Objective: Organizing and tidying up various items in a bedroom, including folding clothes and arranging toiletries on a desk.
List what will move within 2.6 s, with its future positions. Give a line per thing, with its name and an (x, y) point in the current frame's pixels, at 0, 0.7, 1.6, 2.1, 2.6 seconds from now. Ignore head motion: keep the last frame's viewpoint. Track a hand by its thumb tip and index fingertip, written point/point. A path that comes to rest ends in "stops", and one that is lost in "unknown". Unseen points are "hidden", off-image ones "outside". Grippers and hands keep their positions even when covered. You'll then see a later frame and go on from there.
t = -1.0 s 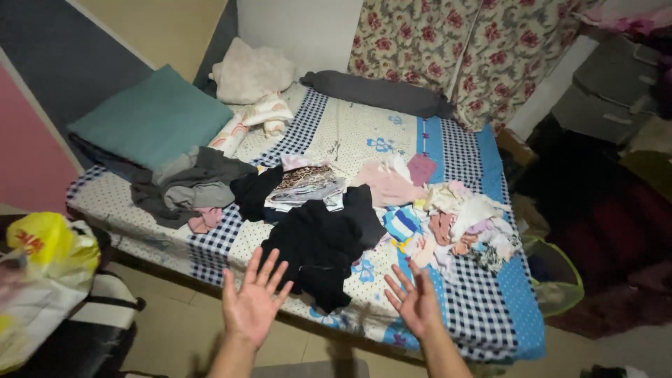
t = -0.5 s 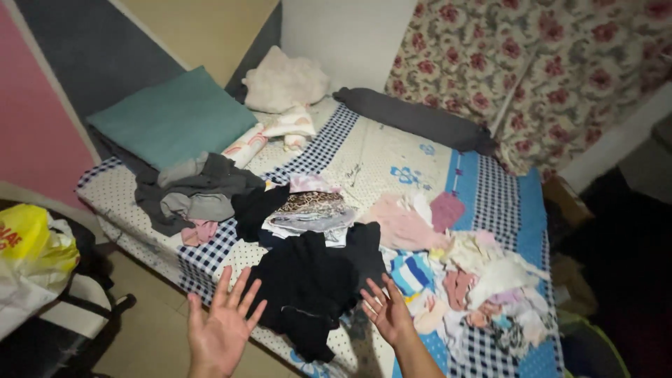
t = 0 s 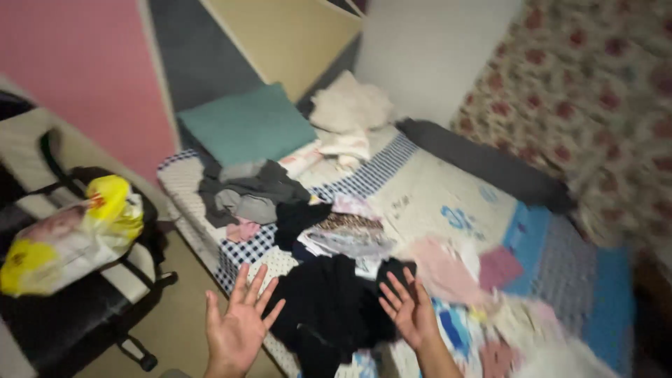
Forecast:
black garment: (326, 310) (326, 310) (301, 307) (386, 262) (395, 285)
left hand: (207, 289)/(248, 265) (275, 370)/(285, 326) (306, 322)/(297, 297) (389, 244)/(383, 232) (397, 273)/(391, 256)
right hand: (418, 282)/(404, 270) (401, 252)/(381, 247) (337, 302)/(328, 301) (412, 200)/(403, 199) (425, 244)/(416, 231)

